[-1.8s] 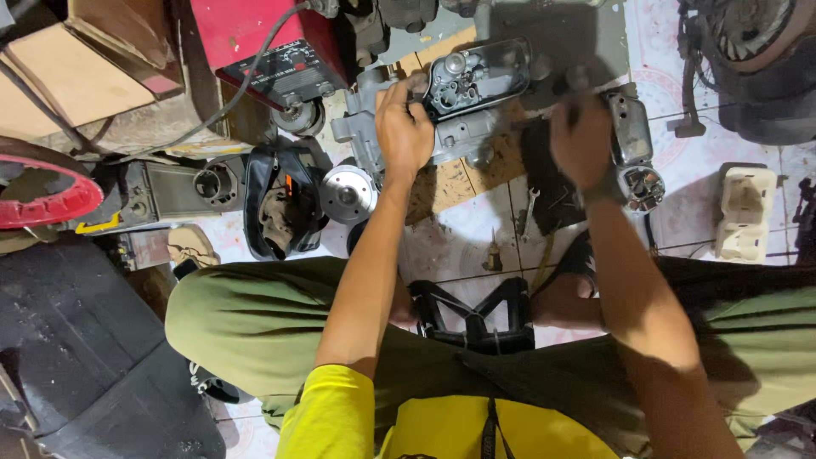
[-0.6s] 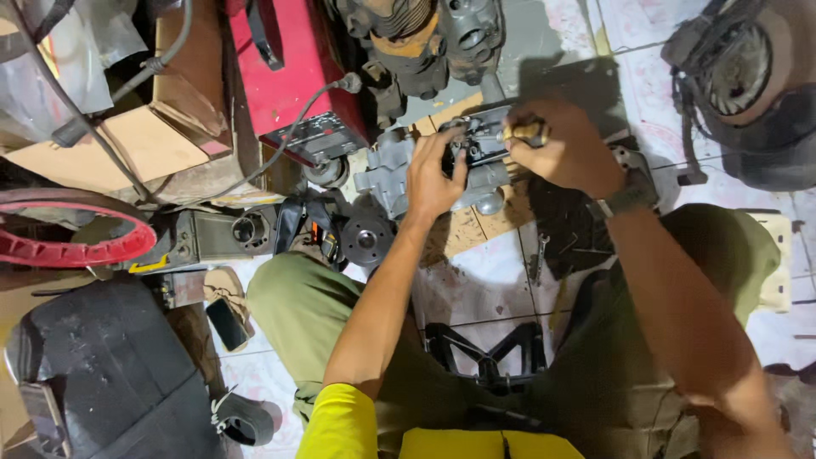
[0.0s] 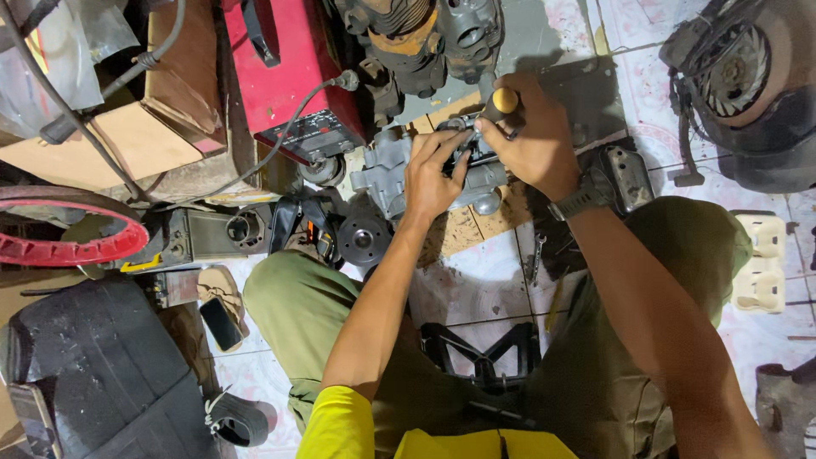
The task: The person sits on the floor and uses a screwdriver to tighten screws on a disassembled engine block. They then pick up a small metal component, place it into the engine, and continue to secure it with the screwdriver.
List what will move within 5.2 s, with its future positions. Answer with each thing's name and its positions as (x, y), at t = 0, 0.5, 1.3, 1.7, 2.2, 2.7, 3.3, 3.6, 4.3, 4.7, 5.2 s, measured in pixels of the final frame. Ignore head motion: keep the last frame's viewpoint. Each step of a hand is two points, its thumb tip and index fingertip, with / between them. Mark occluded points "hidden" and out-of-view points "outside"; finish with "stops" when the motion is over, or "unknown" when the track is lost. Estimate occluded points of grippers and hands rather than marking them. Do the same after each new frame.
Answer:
yellow and black screwdriver: (497, 111) (490, 115) (482, 113) (479, 116) (474, 115) (478, 117) (477, 119) (477, 117) (480, 121) (475, 121) (471, 120)
right hand: (482, 126)/(499, 93) (475, 129)/(488, 100) (484, 125)/(489, 100) (488, 125)/(491, 105) (475, 124)/(490, 115) (476, 125)/(493, 116) (490, 133)/(493, 115) (473, 126)/(492, 115) (484, 128)/(488, 117) (475, 131)/(476, 114) (464, 132)/(482, 112)

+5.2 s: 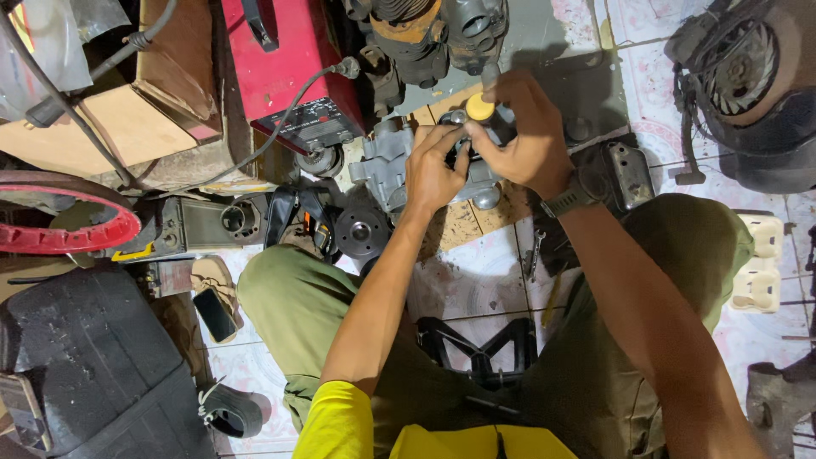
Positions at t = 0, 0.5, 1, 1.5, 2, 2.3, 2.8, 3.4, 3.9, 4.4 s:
left hand: (463, 153)/(468, 133) (430, 144)/(448, 126) (421, 146)/(436, 121) (424, 148)/(440, 121) (426, 146)/(442, 122) (426, 148)/(443, 123) (430, 146)/(446, 124) (434, 144)/(451, 125) (434, 146)/(451, 126) (470, 144)/(469, 135)
right hand: (470, 124)/(490, 103) (478, 118)/(495, 107) (474, 117)/(495, 108) (484, 117)/(500, 103) (490, 116)/(508, 110) (479, 116)/(500, 109) (479, 117)/(500, 108) (482, 115)/(505, 108) (485, 114)/(504, 101) (493, 116)/(511, 114)

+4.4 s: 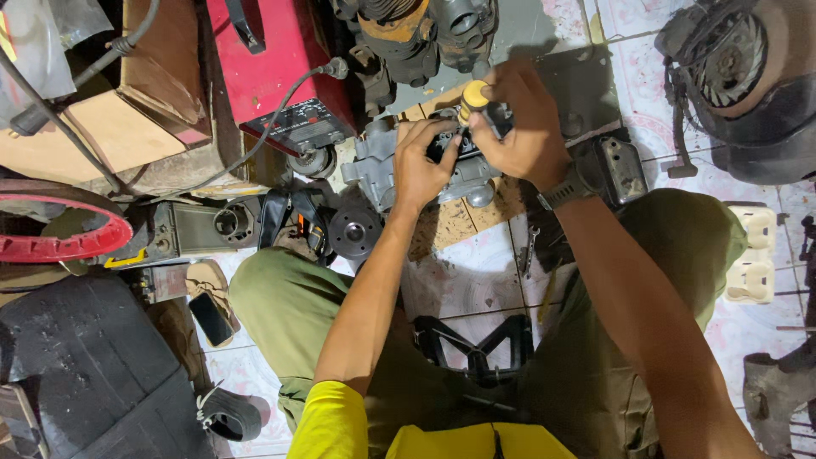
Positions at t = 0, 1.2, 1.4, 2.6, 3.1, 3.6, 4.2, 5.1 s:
right hand: (480, 114)/(498, 111) (464, 116)/(491, 109) (474, 117)/(484, 106) (450, 131)/(491, 106) (462, 122)/(477, 93) (482, 113)/(486, 107) (485, 115)/(476, 101) (456, 123)/(498, 99)

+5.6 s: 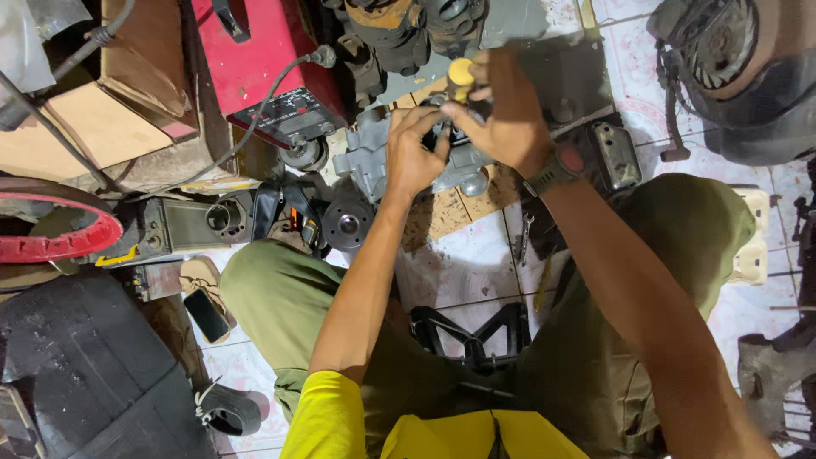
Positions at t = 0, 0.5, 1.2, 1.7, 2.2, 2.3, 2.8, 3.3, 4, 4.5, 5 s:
yellow and black screwdriver: (460, 82) (619, 81) (803, 141) (795, 139) (721, 80) (692, 64) (573, 43) (536, 45) (468, 71) (451, 94) (448, 100)
small metal component: hidden hidden hidden hidden hidden (561, 176) (435, 113) (435, 115) (434, 121) stops
left hand: (445, 137)/(449, 117) (556, 151)/(568, 134) (546, 210)/(551, 208) (568, 191)/(565, 197) (578, 216)/(592, 206) (559, 191)/(567, 184) (433, 123)/(436, 119) (433, 124)/(438, 124) (421, 135)/(439, 127) (425, 138)/(435, 123) (437, 134)/(435, 126)
right hand: (445, 106)/(474, 66) (607, 94)/(639, 45) (815, 139)/outside outside (748, 67)/(766, 39) (723, 52)/(743, 25) (600, 35)/(608, 8) (552, 32)/(566, 4) (464, 88)/(473, 57) (459, 110)/(456, 75) (454, 115)/(449, 85)

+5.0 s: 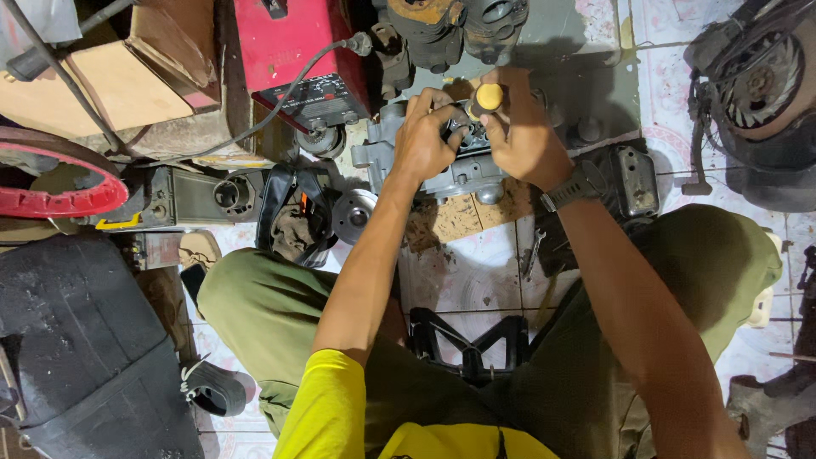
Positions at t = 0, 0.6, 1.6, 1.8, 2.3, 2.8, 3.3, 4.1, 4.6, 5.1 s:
yellow and black screwdriver: (485, 103) (511, 89) (527, 81) (527, 79) (536, 76) (544, 77) stops
left hand: (464, 136)/(463, 128) (468, 132)/(462, 126) (461, 135)/(462, 132) (475, 136)/(457, 123) (471, 138)/(458, 121) (470, 134)/(461, 126) (462, 135)/(455, 134) (448, 143)/(460, 128) (469, 139)/(458, 123) (469, 135)/(455, 123)
right hand: (488, 119)/(489, 88) (499, 98)/(524, 76) (529, 86)/(557, 62) (529, 87)/(559, 59) (539, 86)/(568, 59) (545, 90)/(576, 55) stops

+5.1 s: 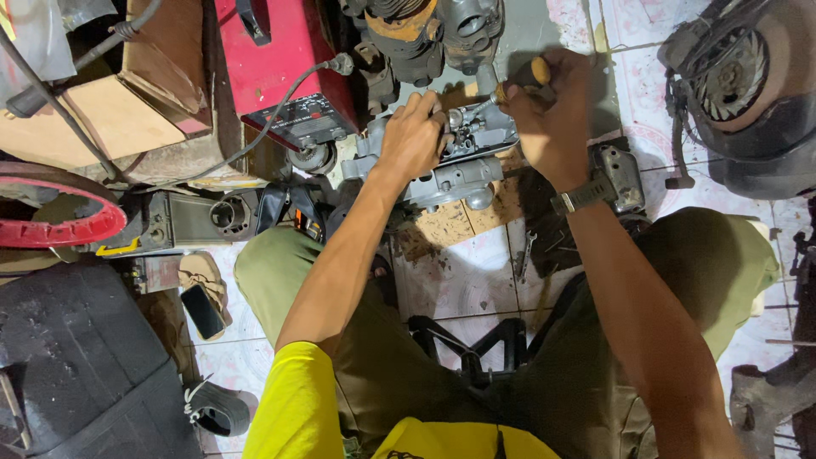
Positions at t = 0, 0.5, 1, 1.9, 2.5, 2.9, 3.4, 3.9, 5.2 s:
yellow and black screwdriver: (510, 88) (513, 87) (516, 87) (518, 87) (516, 88) (518, 88) (519, 90) (517, 91) (482, 110)
left hand: (451, 143)/(437, 132) (444, 145)/(434, 135) (444, 145)/(434, 137) (447, 141)/(434, 135) (428, 149)/(442, 129) (441, 135)/(437, 127) (438, 149)/(432, 143) (430, 155)/(434, 148) (434, 138)/(448, 133)
right hand: (516, 96)/(541, 66) (518, 94)/(545, 65) (521, 94)/(549, 67) (524, 93)/(552, 65) (523, 98)/(552, 70) (527, 94)/(553, 72) (524, 98)/(554, 70) (523, 97)/(550, 74) (472, 128)/(494, 94)

